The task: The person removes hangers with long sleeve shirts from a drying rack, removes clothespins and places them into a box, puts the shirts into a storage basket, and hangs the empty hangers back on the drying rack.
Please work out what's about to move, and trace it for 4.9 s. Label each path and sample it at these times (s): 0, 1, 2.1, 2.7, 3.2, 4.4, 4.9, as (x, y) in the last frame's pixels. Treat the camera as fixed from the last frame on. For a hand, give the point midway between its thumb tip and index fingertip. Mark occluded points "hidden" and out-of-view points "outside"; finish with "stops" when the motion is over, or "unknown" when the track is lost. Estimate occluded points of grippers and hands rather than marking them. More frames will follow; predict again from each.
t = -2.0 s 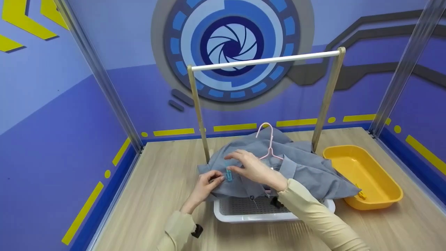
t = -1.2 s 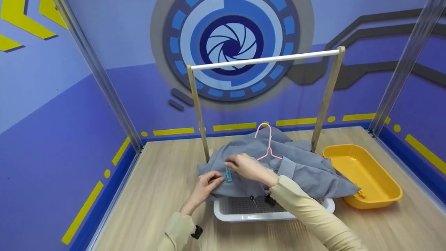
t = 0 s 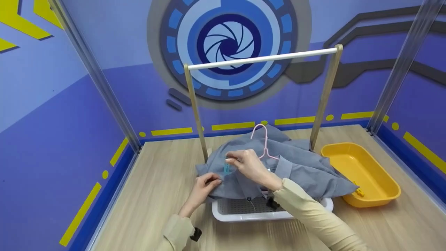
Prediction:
teal clothespin: (227, 168) (256, 160) (309, 144) (335, 149) (344, 156) hidden hidden
right hand: (227, 162) (259, 154) (314, 140) (335, 145) (341, 154) (350, 175) (350, 177)

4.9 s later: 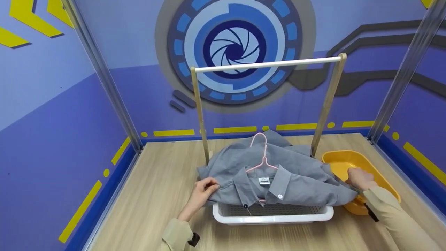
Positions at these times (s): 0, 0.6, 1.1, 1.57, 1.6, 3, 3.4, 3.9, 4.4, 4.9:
left hand: (221, 188) (221, 188) (221, 187) (221, 187) (221, 187) (220, 183) (219, 184) (223, 183) (230, 181) (235, 176)
right hand: (350, 184) (340, 173) (321, 164) (311, 172) (311, 173) (308, 181) (309, 178) (306, 178) (303, 178) (300, 179)

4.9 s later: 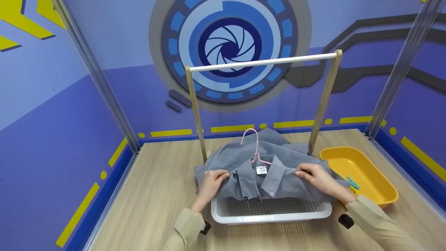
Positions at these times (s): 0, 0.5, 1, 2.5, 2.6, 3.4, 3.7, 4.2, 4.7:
pink hanger: (257, 160) (258, 159) (255, 160) (253, 160) (253, 160) (252, 161) (251, 161) (245, 160) (240, 157)
left hand: (233, 176) (240, 170) (241, 169) (245, 164) (246, 165) (247, 167) (245, 166) (238, 163) (234, 162)

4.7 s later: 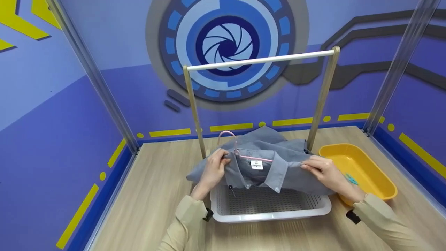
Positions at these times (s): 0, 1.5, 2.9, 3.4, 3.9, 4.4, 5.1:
pink hanger: (239, 155) (238, 154) (246, 154) (250, 155) (251, 154) stops
left hand: (233, 160) (232, 160) (240, 160) (243, 160) (242, 159) (242, 159) (246, 154)
right hand: (303, 170) (307, 155) (283, 157) (291, 159) (297, 159) (308, 160) (314, 158)

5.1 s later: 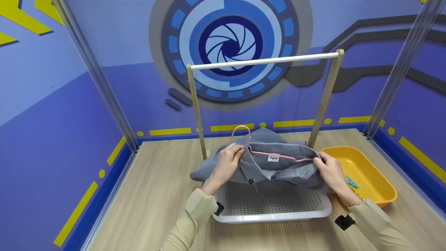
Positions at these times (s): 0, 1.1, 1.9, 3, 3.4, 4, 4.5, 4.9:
pink hanger: (252, 151) (249, 153) (253, 147) (248, 144) (244, 141) (246, 142) stops
left hand: (247, 154) (238, 167) (231, 162) (226, 159) (227, 158) (228, 159) stops
right hand: (316, 160) (318, 159) (323, 157) (322, 157) (318, 153) (302, 162) (293, 177) (305, 168)

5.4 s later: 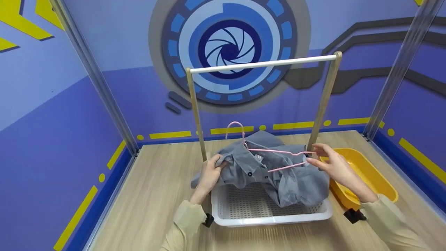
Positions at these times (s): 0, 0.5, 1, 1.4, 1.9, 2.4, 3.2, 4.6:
gray long sleeve shirt: (265, 168) (265, 168) (265, 170) (265, 170) (265, 170) (266, 170) (270, 172) (272, 176)
pink hanger: (247, 149) (249, 151) (251, 152) (253, 153) (258, 156) (272, 151) (300, 144) (317, 130)
left hand: (230, 165) (231, 166) (231, 166) (232, 167) (232, 166) (229, 164) (216, 161) (241, 148)
right hand: (312, 155) (296, 155) (279, 158) (276, 161) (283, 164) (298, 158) (329, 149) (342, 141)

